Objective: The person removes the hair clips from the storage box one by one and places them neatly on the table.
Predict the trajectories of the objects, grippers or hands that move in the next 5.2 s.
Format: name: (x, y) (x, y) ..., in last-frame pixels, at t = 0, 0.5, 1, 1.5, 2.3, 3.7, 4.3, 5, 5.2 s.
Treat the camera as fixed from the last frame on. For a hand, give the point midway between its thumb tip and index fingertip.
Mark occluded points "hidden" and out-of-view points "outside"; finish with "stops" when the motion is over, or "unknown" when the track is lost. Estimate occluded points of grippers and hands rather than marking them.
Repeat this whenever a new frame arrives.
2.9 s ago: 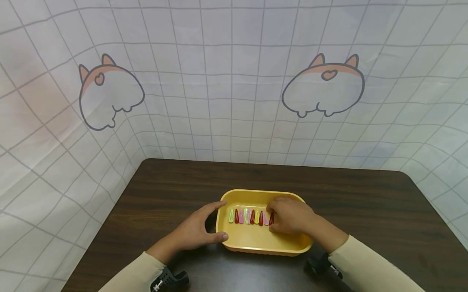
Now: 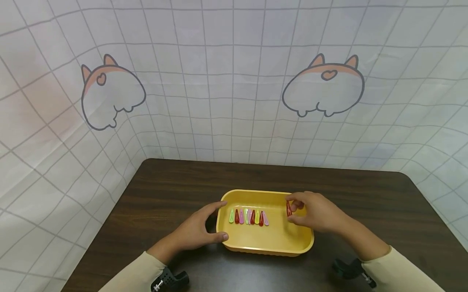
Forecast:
red hair clip: (289, 209) (296, 208) (305, 207) (311, 206) (317, 213) (314, 220) (314, 221) (315, 225) (315, 225)
right hand: (285, 207) (291, 206) (299, 205) (306, 204) (311, 210) (308, 218) (308, 219) (307, 202) (303, 200)

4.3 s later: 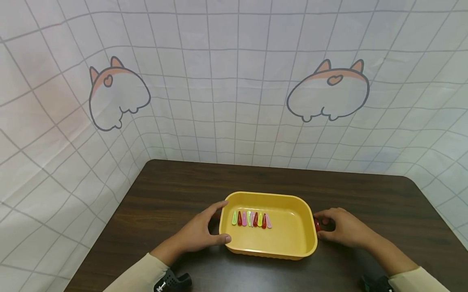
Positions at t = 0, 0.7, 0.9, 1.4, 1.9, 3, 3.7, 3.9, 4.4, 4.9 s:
right hand: (310, 222) (310, 206) (306, 204) (293, 206) (285, 206) (269, 215) (267, 217) stops

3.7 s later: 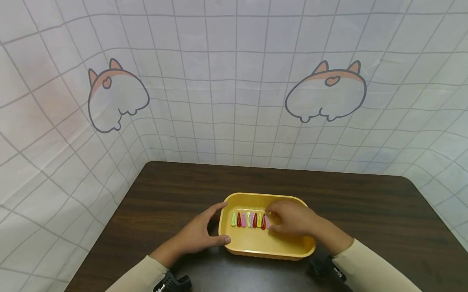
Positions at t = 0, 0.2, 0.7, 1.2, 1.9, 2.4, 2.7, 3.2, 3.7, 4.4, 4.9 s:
pink hair clip: (268, 222) (268, 222) (268, 222) (268, 222) (268, 222) (270, 216) (271, 215) (277, 213) (284, 212) (294, 211) (300, 210)
right hand: (266, 217) (266, 218) (266, 219) (265, 220) (267, 221) (268, 213) (268, 213) (274, 211) (281, 210) (289, 208) (295, 208)

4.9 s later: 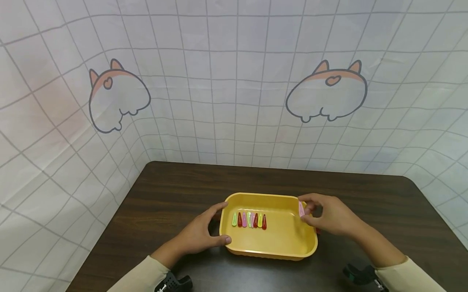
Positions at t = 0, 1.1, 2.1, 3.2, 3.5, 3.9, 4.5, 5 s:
pink hair clip: (301, 209) (318, 212) (323, 218) (323, 223) (324, 224) (324, 225) stops
right hand: (296, 207) (312, 209) (317, 215) (317, 219) (317, 219) (317, 221) stops

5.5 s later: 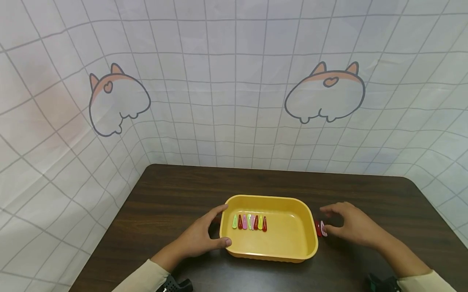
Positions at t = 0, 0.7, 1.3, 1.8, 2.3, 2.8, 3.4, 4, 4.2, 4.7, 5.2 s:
right hand: (317, 216) (308, 211) (297, 211) (292, 211) (285, 214) (278, 217) (273, 216) (268, 217) (267, 218) (264, 221) (264, 223)

